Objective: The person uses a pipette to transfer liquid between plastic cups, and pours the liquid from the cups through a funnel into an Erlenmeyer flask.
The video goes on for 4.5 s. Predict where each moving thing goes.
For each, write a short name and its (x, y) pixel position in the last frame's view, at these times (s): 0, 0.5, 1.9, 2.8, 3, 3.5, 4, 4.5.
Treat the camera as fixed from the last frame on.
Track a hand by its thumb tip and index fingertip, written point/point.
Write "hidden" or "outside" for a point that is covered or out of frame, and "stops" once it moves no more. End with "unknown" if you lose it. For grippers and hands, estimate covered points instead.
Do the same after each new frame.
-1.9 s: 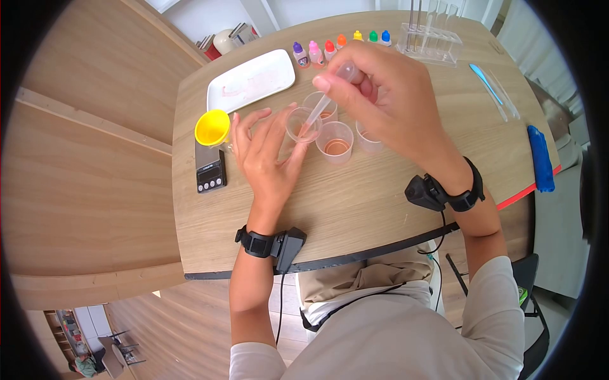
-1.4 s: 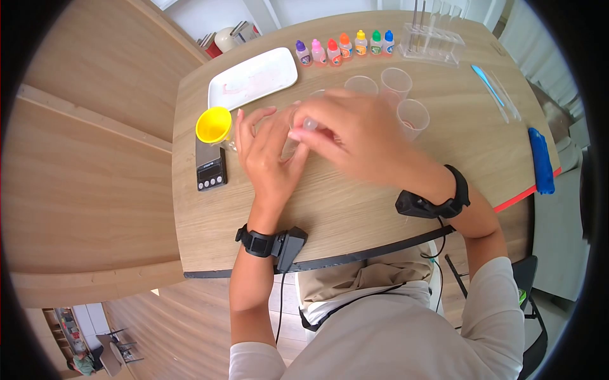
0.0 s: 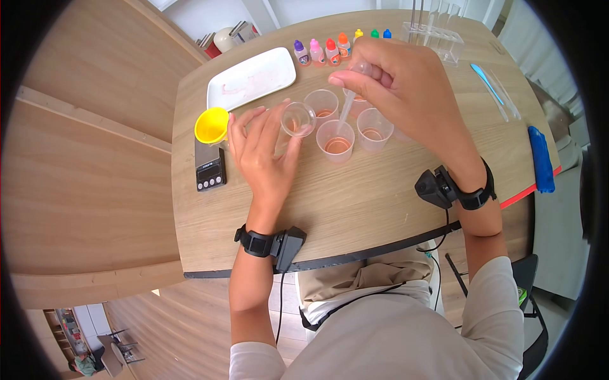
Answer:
clear plastic pipette: (349, 97) (393, 81) (320, 107) (411, 43) (410, 43) (408, 45) (347, 109) (308, 127)
right hand: (336, 77)/(364, 82) (412, 43)/(414, 47) (315, 108)/(330, 102) (408, 21)/(429, 31) (407, 22)/(427, 31) (411, 28)/(423, 34) (347, 116)/(358, 93) (302, 133)/(308, 123)

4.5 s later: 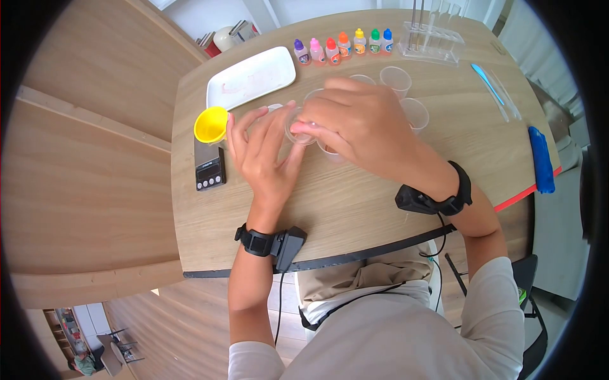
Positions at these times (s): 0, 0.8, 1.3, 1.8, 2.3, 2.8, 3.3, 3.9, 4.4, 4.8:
clear plastic pipette: (308, 126) (355, 80) (383, 80) (377, 91) (371, 79) (366, 84) (319, 114) (315, 125) (310, 149) (314, 139)
right hand: (302, 133)/(308, 122) (356, 55)/(361, 58) (368, 54)/(396, 62) (362, 60)/(381, 66) (361, 57)/(380, 65) (382, 57)/(392, 51) (322, 117)/(329, 107) (313, 136)/(322, 119) (307, 155)/(316, 141) (305, 152)/(314, 138)

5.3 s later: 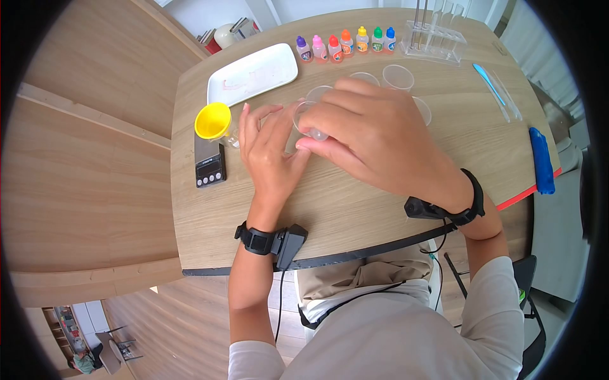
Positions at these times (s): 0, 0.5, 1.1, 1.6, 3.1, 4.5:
clear plastic pipette: (316, 134) (315, 137) (307, 147) (321, 110) (321, 102) (354, 48)
clear Erlenmeyer flask: (296, 124) (296, 124) (299, 125) (296, 125) (288, 121) (279, 118)
left hand: (303, 136)/(304, 102) (306, 135)/(305, 103) (311, 137)/(309, 110) (304, 131)/(297, 109) (298, 128)/(286, 102) (294, 125)/(279, 101)
right hand: (307, 147)/(314, 131) (307, 149)/(315, 133) (300, 158)/(308, 141) (318, 120)/(324, 105) (326, 106)/(335, 93) (365, 36)/(373, 41)

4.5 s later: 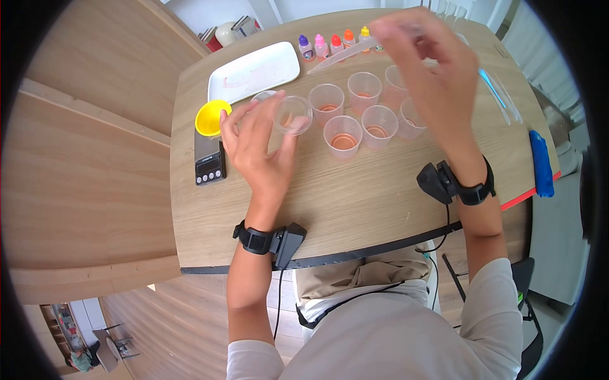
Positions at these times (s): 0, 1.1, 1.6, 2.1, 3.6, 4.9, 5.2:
clear plastic pipette: (360, 47) (305, 119) (314, 124) hidden (316, 120) (311, 124) (311, 124)
clear Erlenmeyer flask: (282, 116) (280, 117) (293, 120) (295, 120) (294, 122) (295, 134) (295, 134)
left hand: (296, 123)/(282, 99) (301, 127)/(285, 102) (306, 134)/(300, 105) (315, 137)/(307, 107) (312, 135)/(306, 103) (314, 138)/(308, 114) (314, 138)/(307, 114)
right hand: (371, 36)/(379, 40) (307, 130)/(321, 116) (304, 136)/(322, 126) unknown

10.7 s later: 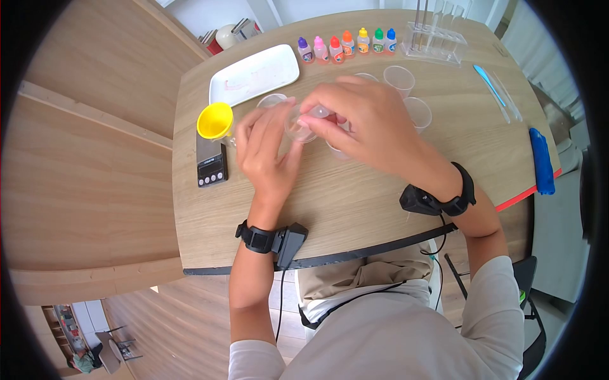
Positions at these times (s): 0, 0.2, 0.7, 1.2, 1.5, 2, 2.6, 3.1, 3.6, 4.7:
clear plastic pipette: (312, 115) (310, 115) (310, 116) (315, 112) (359, 62) (418, 39) (412, 49) (401, 58) (313, 119) (323, 102)
right hand: (307, 122)/(312, 112) (307, 124)/(309, 111) (305, 123)/(318, 116) (306, 120)/(321, 111) (382, 30)/(385, 42) (425, 9)/(437, 29) (409, 20)/(427, 32) outside/(440, 21) (313, 134)/(318, 116) (321, 108)/(335, 100)

